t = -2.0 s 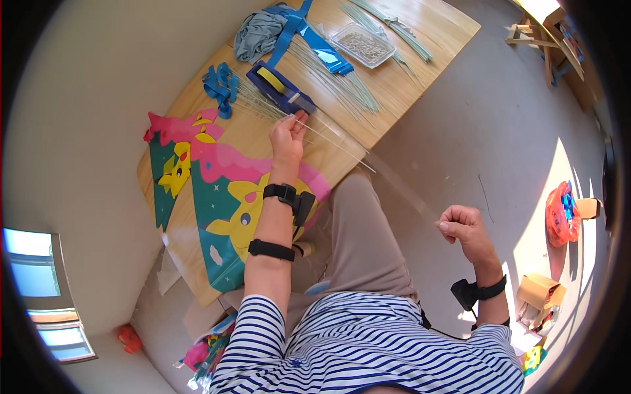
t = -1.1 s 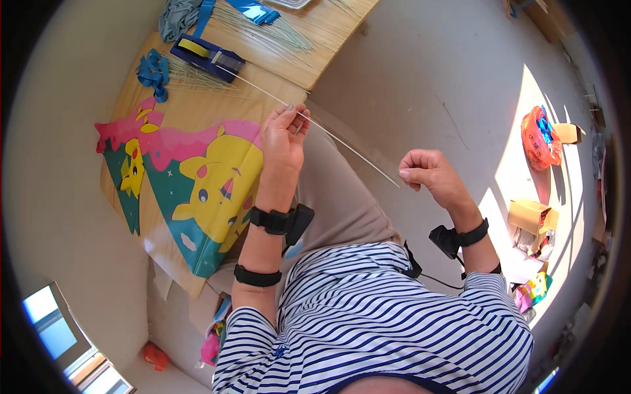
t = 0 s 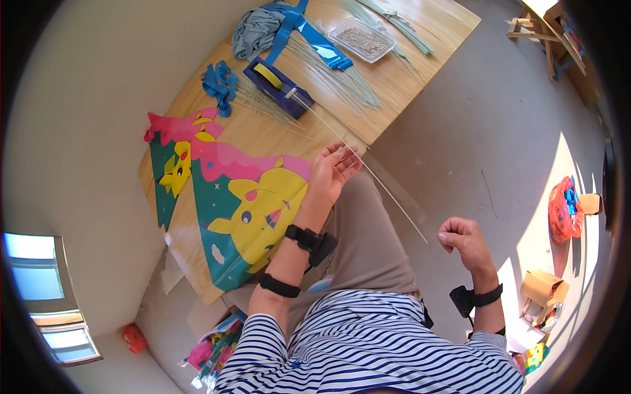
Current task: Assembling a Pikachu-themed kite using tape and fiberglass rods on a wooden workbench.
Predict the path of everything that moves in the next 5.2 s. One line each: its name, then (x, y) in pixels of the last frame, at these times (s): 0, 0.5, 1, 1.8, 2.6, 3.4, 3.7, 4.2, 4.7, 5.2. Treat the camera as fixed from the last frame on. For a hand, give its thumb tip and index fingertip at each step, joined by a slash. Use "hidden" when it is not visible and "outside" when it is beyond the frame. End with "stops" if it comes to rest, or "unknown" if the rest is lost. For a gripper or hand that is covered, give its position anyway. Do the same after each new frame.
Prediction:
thin fiberglass rod: (363, 164) (359, 163) (326, 180) (358, 175) (360, 172) (299, 118) (307, 127) (363, 167) (361, 170) (308, 153)
left hand: (342, 150)/(345, 145) (347, 151)/(351, 146) (322, 171)/(325, 168) (347, 161)/(347, 162) (341, 151)/(342, 152) (286, 108)/(285, 106) (291, 116)/(290, 115) (351, 151)/(348, 152) (344, 152)/(341, 152) (294, 142)/(292, 141)

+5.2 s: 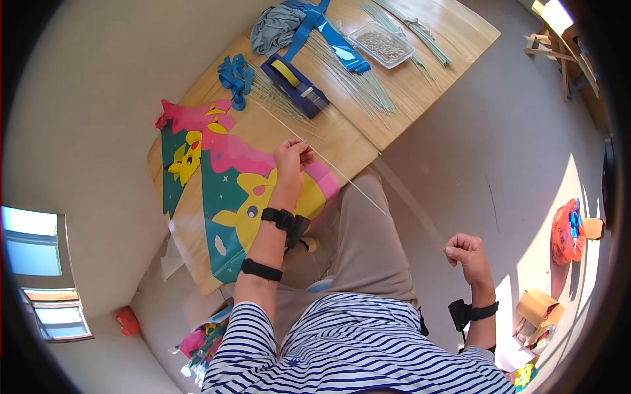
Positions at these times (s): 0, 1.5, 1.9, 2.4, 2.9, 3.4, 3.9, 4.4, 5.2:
thin fiberglass rod: (317, 155) (369, 97) stops
long clear tape strip: (388, 175) (384, 176) (381, 176) (390, 177) (322, 206) (263, 259) (265, 269) (241, 278) (255, 245)
left hand: (305, 142)/(302, 142) (310, 99)/(311, 102) (313, 98)/(313, 102) (323, 105)/(322, 108) (209, 176)/(213, 174) (166, 265)/(167, 263) (179, 275)/(173, 270) (179, 291)/(176, 291) (208, 282)/(205, 281)

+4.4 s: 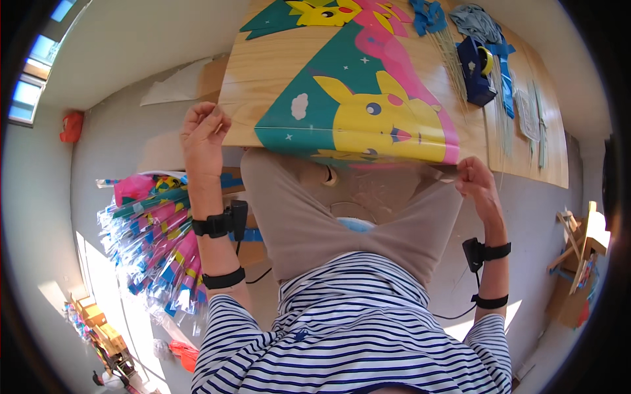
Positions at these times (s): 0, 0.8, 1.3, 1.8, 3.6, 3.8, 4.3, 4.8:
long clear tape strip: (337, 158) (345, 137) (343, 134) (344, 135) (344, 136) (344, 137) (344, 137) (339, 131)
left hand: (216, 111)/(212, 107) (237, 130)/(232, 127) (245, 129)/(243, 126) (247, 129)/(245, 127) (244, 131)/(242, 129) (244, 131)/(241, 128) (247, 131)/(242, 129) (251, 144)/(243, 132)
right hand: (460, 183)/(460, 173) (443, 141)/(443, 135) (443, 139)/(442, 131) unknown

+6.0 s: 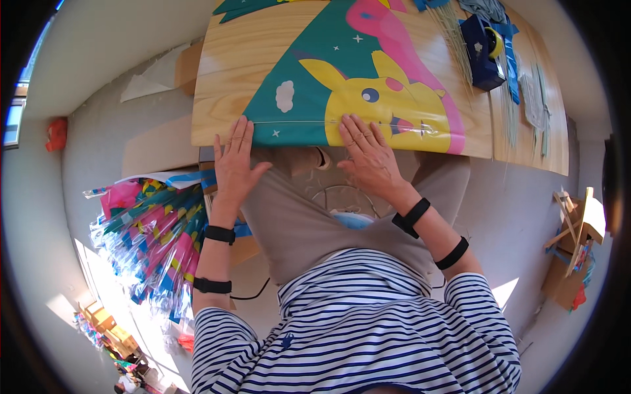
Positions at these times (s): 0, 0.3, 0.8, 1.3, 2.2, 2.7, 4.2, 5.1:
long clear tape strip: (335, 122) (335, 122) (335, 122) (335, 122) (329, 124) (330, 124) (318, 123) (323, 119)
left hand: (266, 164)/(251, 122) (264, 164)/(250, 121) (275, 160)/(250, 122) (261, 131)/(261, 122) (318, 124)/(318, 122) (318, 123)/(317, 122) (256, 140)/(252, 145) (247, 125)/(242, 125)
right hand: (343, 165)/(343, 126) (391, 158)/(402, 124) (396, 135)/(410, 105) (329, 96)/(329, 89) (338, 121)/(337, 118) (345, 117)/(345, 114) (329, 129)/(328, 118) (338, 120)/(335, 107)

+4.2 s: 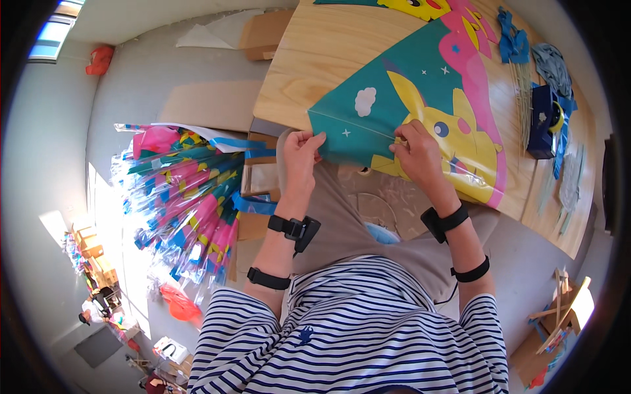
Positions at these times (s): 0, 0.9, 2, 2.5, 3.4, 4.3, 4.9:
long clear tape strip: (386, 137) (394, 136) hidden hidden hidden (397, 145) hidden
teal and pink Pikachu kite: (432, 143) (436, 140) (411, 125) (414, 125) (416, 132) (430, 148) (440, 146)
left hand: (322, 132)/(316, 135) (320, 116)/(314, 114) (309, 112)/(303, 104) (314, 110)/(313, 108) (312, 113)/(314, 115) (307, 107)/(309, 101) (395, 91)/(404, 68)
right hand: (396, 147)/(399, 136) (407, 142)/(409, 129) (330, 111)/(333, 102) (328, 112)/(332, 102) (315, 104)/(320, 106) (339, 157)/(340, 152) (444, 205)/(473, 231)

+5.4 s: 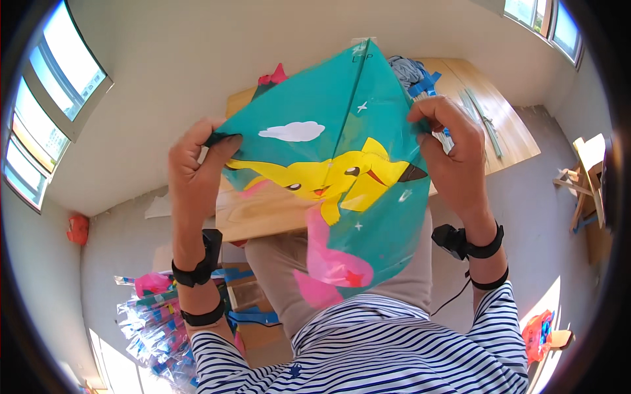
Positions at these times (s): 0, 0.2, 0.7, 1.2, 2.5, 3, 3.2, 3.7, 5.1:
teal and pink Pikachu kite: (330, 187) (335, 194) (331, 224) (335, 218) (342, 218) (343, 219) (340, 219) (340, 213) (353, 185)
short clear tape piece: hidden hidden hidden hidden (418, 111) (417, 125) (420, 140) (417, 140) (388, 83)
left hand: (233, 137)/(237, 131) (207, 128)/(210, 125) (271, 166)/(271, 155) (313, 132)/(315, 130) (320, 128)/(320, 129) (325, 127)/(323, 129) (325, 128)/(324, 128) (327, 126)/(325, 127) (371, 98)/(374, 92)
right hand: (434, 136)/(421, 118) (450, 119)/(439, 98) (375, 136)/(370, 133) (370, 139)/(366, 135) (418, 123)/(419, 126) (424, 131)/(422, 134) (426, 136)/(423, 138) (421, 137)/(420, 138) (401, 77)/(406, 79)

